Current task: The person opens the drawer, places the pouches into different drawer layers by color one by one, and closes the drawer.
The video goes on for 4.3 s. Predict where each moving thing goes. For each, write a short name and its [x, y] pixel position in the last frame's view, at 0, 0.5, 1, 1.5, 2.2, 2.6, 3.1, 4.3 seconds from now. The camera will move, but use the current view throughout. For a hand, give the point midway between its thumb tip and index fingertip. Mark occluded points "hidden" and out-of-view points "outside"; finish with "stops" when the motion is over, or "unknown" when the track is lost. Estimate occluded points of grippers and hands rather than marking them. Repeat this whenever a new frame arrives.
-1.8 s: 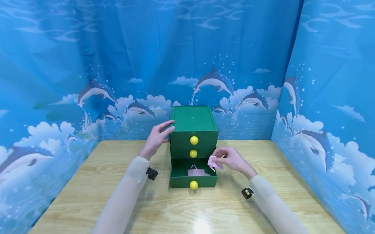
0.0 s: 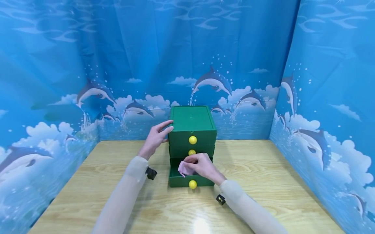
small pink pouch: [186, 169] [182, 170] [179, 173] [179, 174] [179, 174] [179, 174] [179, 174] hidden
green drawer with yellow knob: [192, 178] [192, 178] [192, 178] [192, 178] [192, 178] [192, 179] [192, 177] [191, 164]
right hand: [183, 164] [179, 164] [181, 164] [184, 169] [190, 183] [189, 185] [189, 185] [187, 169]

